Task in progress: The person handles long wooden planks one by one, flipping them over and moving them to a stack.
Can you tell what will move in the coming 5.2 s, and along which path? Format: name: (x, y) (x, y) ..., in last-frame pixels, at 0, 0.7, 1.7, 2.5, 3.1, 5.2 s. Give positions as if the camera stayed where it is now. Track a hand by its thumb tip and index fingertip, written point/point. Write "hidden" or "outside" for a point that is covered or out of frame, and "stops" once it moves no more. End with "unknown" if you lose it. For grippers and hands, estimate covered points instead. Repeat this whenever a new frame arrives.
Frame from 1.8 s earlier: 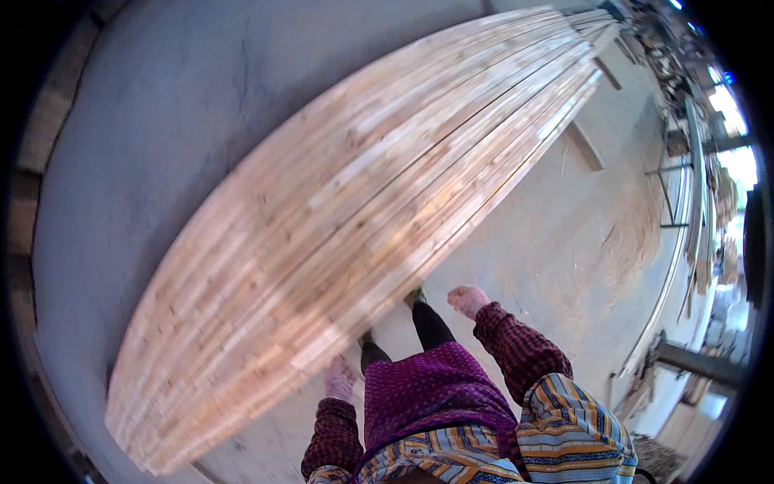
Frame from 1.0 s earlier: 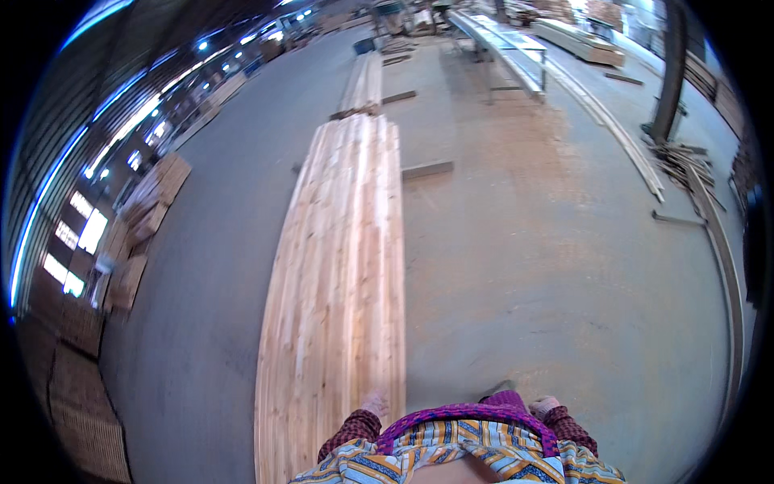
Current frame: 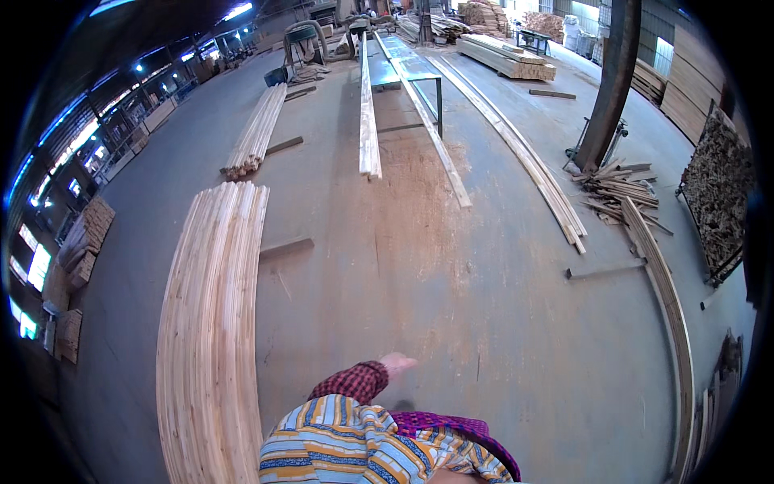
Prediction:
left hand: (416, 363)/(409, 369) (487, 277)/(480, 288) (476, 168)/(474, 173) (466, 92)/(467, 97) (443, 72)/(444, 75) (413, 67)/(411, 70)
right hand: (505, 461)/(504, 466) (596, 290)/(597, 292) (542, 145)/(543, 150) (518, 123)/(521, 128) (467, 71)/(467, 74) (407, 55)/(405, 56)

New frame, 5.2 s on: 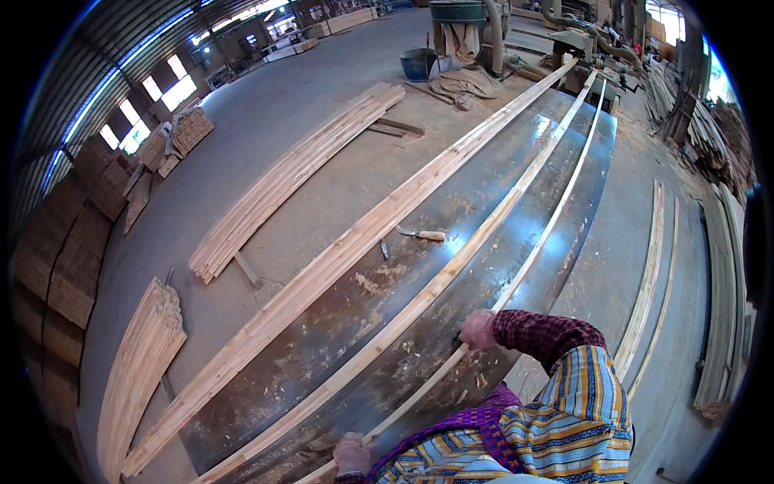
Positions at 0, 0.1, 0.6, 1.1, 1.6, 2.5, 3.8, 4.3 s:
thin wooden strip: (423, 390) (444, 377) (414, 395) (412, 394) (422, 398) (466, 354) (485, 340) (480, 344)
long pale wooden plank: (417, 305) (417, 305) (364, 349) (376, 363) (414, 380) (458, 353) (477, 339) (472, 342)
left hand: (377, 441)/(361, 438) (393, 435)/(375, 435) (421, 399)/(407, 400) (424, 394)/(411, 397) (420, 397)/(400, 391) (379, 430)/(374, 434) (444, 404)/(420, 395) (444, 403)/(418, 400)
right hand: (475, 350)/(474, 340) (490, 339)/(490, 329) (452, 306)/(432, 292) (450, 311)/(444, 302) (499, 294)/(495, 292) (492, 342)/(488, 323) (506, 327)/(503, 305) (505, 328)/(502, 305)

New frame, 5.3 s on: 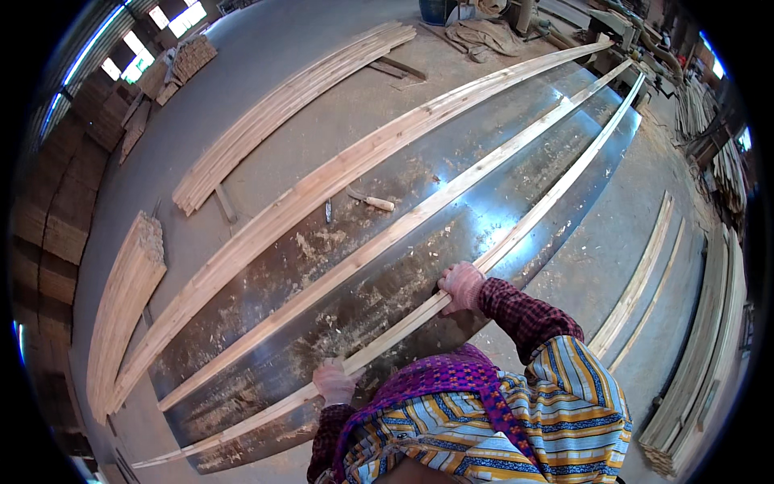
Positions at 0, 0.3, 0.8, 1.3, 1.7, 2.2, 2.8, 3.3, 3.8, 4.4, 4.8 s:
thin wooden strip: (411, 324) (412, 325) (406, 328) (406, 327) (410, 324) (407, 326) (381, 345) (363, 355) (364, 354) (413, 326) (413, 326)
long pale wooden plank: (408, 319) (409, 320) (403, 323) (403, 322) (407, 319) (403, 322) (378, 342) (361, 351) (362, 351) (409, 319) (409, 319)
wooden plank with dark patch: (405, 225) (405, 225) (405, 225) (405, 225) (405, 225) (355, 233) (354, 279) (300, 320) (312, 342) (233, 370) (312, 279)
left hand: (363, 373)/(340, 359) (365, 373)/(343, 356) (366, 372)/(342, 357) (365, 373)/(344, 360) (366, 373)/(346, 362) (369, 374)/(349, 361) (369, 377)/(345, 363) (372, 370)/(350, 359) (371, 366)/(348, 357) (240, 392)/(217, 377) (222, 387)/(212, 379)
right hand: (444, 313)/(449, 288) (444, 314)/(448, 288) (433, 305)/(441, 287) (431, 304)/(441, 288) (434, 264)/(437, 253) (432, 227)/(420, 209) (353, 334)/(352, 323) (370, 327)/(358, 309) (388, 306)/(378, 297) (451, 230)/(439, 228) (389, 248)/(364, 241)

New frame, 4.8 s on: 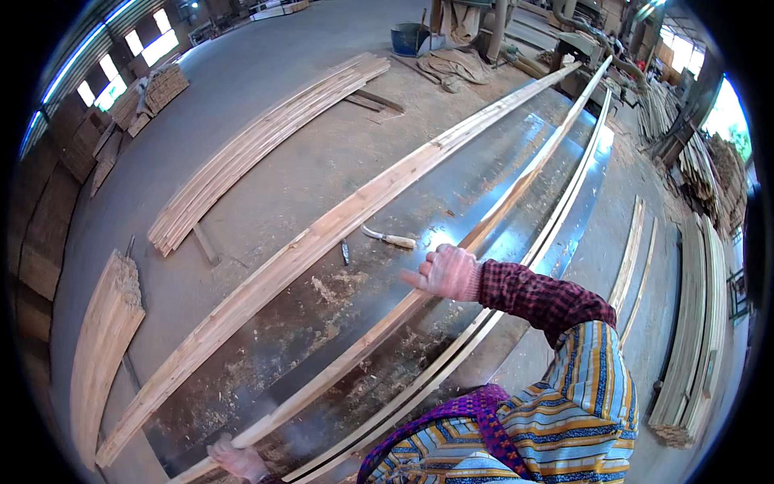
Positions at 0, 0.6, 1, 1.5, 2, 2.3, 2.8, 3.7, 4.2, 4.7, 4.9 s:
thin wooden strip: (447, 368) (447, 368) (447, 368) (447, 368) (447, 368) (447, 368) (447, 368) (447, 366) (441, 370) (428, 380) (436, 374)
long pale wooden plank: (441, 361) (441, 361) (441, 361) (441, 361) (441, 361) (441, 361) (441, 361) (442, 362) (437, 366) (423, 376) (432, 369)
wooden plank with dark patch: (399, 315) (358, 284) (339, 237) (328, 240) (320, 240) (326, 250) (280, 246) stops
left hand: (236, 443)/(224, 435) (187, 430)/(170, 424) (188, 399)/(169, 380) (183, 361)/(172, 350) (210, 348)/(194, 332) (220, 349)/(205, 335) (281, 393)/(257, 376) (398, 414)/(370, 407) (399, 412)/(372, 401) (406, 407)/(380, 399) (404, 406)/(381, 394)
right hand: (430, 279)/(405, 273) (393, 249)/(372, 239) (391, 204)/(368, 187) (385, 190)/(371, 185) (375, 194)/(362, 189) (377, 205)/(364, 196) (425, 266)/(417, 249) (454, 297)/(451, 287) (456, 296)/(453, 286) (460, 280)/(456, 274) (463, 285)/(460, 280)

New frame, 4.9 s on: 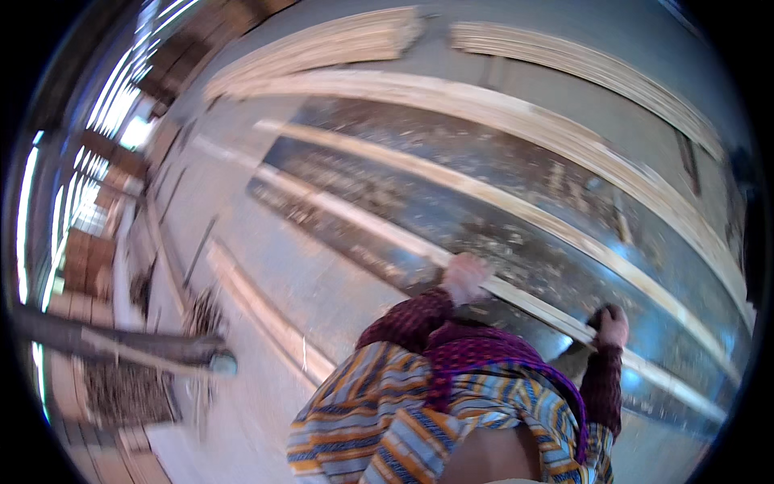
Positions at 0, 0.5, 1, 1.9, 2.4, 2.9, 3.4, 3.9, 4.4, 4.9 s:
thin wooden strip: (532, 307) (543, 317) (535, 314) (538, 322) (536, 321) (536, 320) (549, 316) (504, 305) (514, 310) (546, 331)
long pale wooden plank: (535, 302) (544, 310) (536, 308) (540, 317) (537, 315) (537, 315) (549, 310) (506, 299) (516, 304) (547, 327)
long tan wooden plank: (544, 220) (544, 220) (544, 220) (612, 247) (568, 274) (591, 311) (558, 304) (506, 300) (517, 304) (565, 323)
left hand: (483, 296)/(488, 270) (458, 300)/(460, 272) (452, 295)/(452, 276) (449, 302)/(448, 281) (455, 303)/(456, 278) (446, 298)/(444, 273) (447, 308)/(451, 267) (477, 309)/(477, 274) (478, 307)/(482, 276) (472, 316)/(472, 282)
right hand: (604, 308)/(606, 305) (591, 301)/(596, 296) (591, 300)/(595, 297) (628, 287)/(638, 267) (553, 295)/(559, 287) (600, 330)/(607, 325) (616, 308)/(618, 322) (624, 316)/(629, 325) (617, 311)/(612, 327) (611, 319)/(610, 338)

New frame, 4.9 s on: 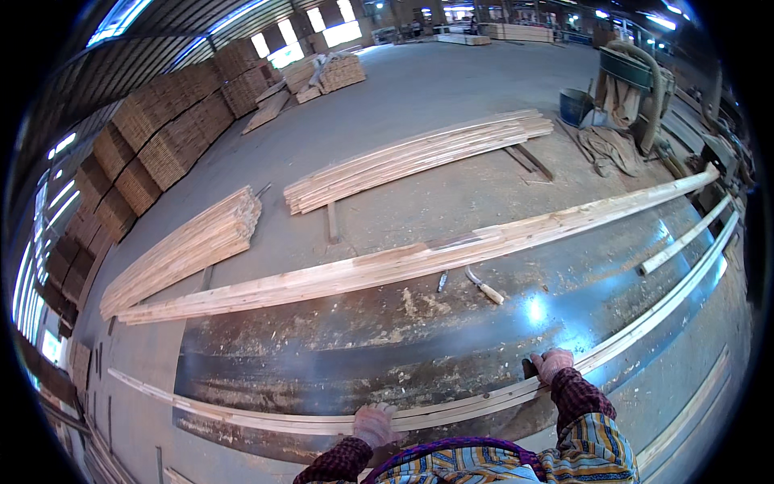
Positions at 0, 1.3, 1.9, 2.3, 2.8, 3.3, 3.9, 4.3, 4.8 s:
left hand: (406, 435)/(391, 411) (407, 435)/(393, 410) (407, 436)/(393, 410) (406, 436)/(391, 410) (404, 437)/(390, 414) (397, 439)/(385, 412) (400, 437)/(387, 410) (393, 437)/(380, 408) (385, 423)/(378, 412)
right hand: (532, 355)/(544, 366) (534, 354)/(546, 361) (534, 355)/(547, 363) (535, 357)/(546, 365) (536, 358)/(546, 367) (531, 358)/(542, 366) (531, 357)/(541, 366) (529, 356)/(538, 365) (549, 344)/(553, 347)

